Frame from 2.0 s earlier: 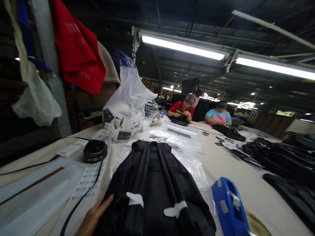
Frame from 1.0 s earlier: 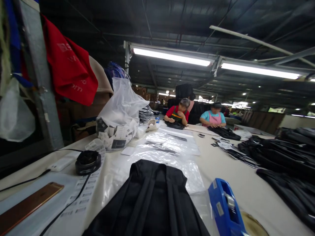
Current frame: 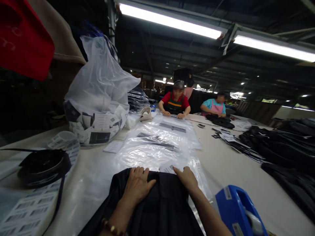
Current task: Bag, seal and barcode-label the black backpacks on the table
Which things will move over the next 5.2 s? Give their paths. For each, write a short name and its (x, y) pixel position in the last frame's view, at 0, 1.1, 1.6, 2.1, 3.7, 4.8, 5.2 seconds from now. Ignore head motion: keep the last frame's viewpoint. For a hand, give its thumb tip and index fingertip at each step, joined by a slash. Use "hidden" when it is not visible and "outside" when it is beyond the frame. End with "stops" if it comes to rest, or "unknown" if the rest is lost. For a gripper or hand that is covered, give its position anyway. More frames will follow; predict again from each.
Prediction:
black backpack: (150, 215) (136, 210) (140, 215) (142, 220) (146, 211) (144, 203) (145, 202)
black hang tag: (169, 170) (157, 163) (153, 208) (151, 221) (147, 209) stops
left hand: (154, 180)/(149, 172) (156, 181)/(150, 173) (144, 174)/(147, 164) (155, 179)/(150, 168) (159, 189)/(150, 177) (167, 192)/(153, 185) (166, 192)/(152, 185)
right hand: (175, 166)/(181, 170) (157, 157)/(158, 160) (156, 204)/(151, 202) (157, 222)/(155, 225) (189, 199)/(180, 195) (161, 175)/(159, 165) (163, 162)/(162, 165)

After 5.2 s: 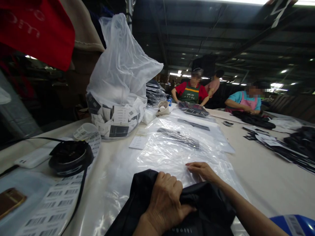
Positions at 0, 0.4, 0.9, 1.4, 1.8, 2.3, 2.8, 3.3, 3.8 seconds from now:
black backpack: (172, 216) (174, 216) (164, 207) (156, 197) (156, 197) (170, 207) (171, 213) (152, 217) (159, 210)
clear plastic packing bag: (175, 157) (177, 157) (175, 156) (170, 156) (171, 155) (173, 154) (174, 155) (169, 153) (173, 156)
left hand: (199, 209)/(180, 196) (197, 210)/(180, 194) (199, 214)/(182, 189) (188, 188)/(188, 179) (186, 186)/(184, 177) (197, 211)/(182, 189) (195, 207)/(181, 188) (173, 174)/(172, 164) (165, 162)/(164, 162)
right hand: (189, 166)/(186, 168) (191, 157)/(190, 161) (155, 154)/(151, 152) (144, 150)/(138, 148) (138, 151)/(136, 145) (164, 162)/(160, 155) (182, 150)/(179, 152) (178, 174)/(175, 172) (178, 171)/(175, 169)

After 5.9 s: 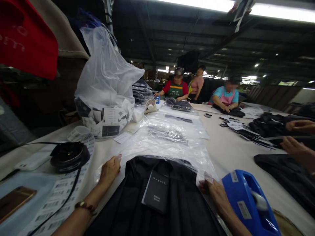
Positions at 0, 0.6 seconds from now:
left hand: (122, 157)/(119, 165) (131, 156)/(132, 159)
right hand: (204, 176)/(203, 182) (211, 170)/(207, 172)

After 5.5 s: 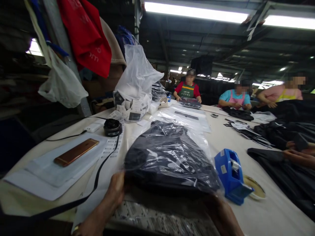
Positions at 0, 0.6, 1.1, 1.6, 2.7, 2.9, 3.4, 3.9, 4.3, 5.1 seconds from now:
black backpack: (168, 161) (168, 161) (168, 161) (168, 155) (168, 158) (168, 157) (168, 158) (169, 158) (169, 151) (167, 157)
clear plastic packing bag: (168, 157) (169, 154) (168, 164) (168, 155) (169, 161) (170, 160) (169, 163) (170, 161) (170, 155) (169, 163)
left hand: (130, 167)/(131, 166) (115, 151)/(116, 151) (109, 170)/(105, 169) (153, 187)/(158, 177) (149, 182)/(155, 165) (146, 186)/(154, 166) (145, 178)/(152, 171) (148, 178)/(158, 172) (142, 168)/(154, 164) (156, 180)/(163, 170)
right hand: (207, 187)/(203, 187) (224, 188)/(226, 188) unknown

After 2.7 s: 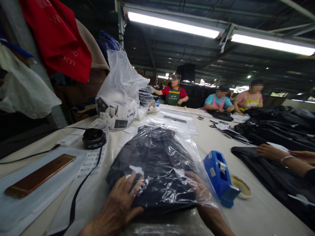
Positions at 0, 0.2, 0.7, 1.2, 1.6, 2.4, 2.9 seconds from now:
black backpack: (155, 170) (155, 169) (155, 171) (157, 169) (157, 161) (155, 168) (157, 168)
clear plastic packing bag: (157, 172) (158, 170) (158, 173) (159, 172) (159, 165) (158, 174) (159, 175)
left hand: (137, 200)/(143, 179) (133, 205)/(141, 180) (131, 196)/(140, 186) (135, 195)/(146, 186) (127, 185)/(142, 177) (145, 196)/(152, 183) (144, 191)/(150, 184)
right hand: (190, 177)/(183, 172) (187, 179)/(181, 173) (189, 211)/(177, 185) (188, 197)/(179, 183) (192, 195)/(178, 179) (176, 233)/(169, 215) (173, 232)/(165, 228)

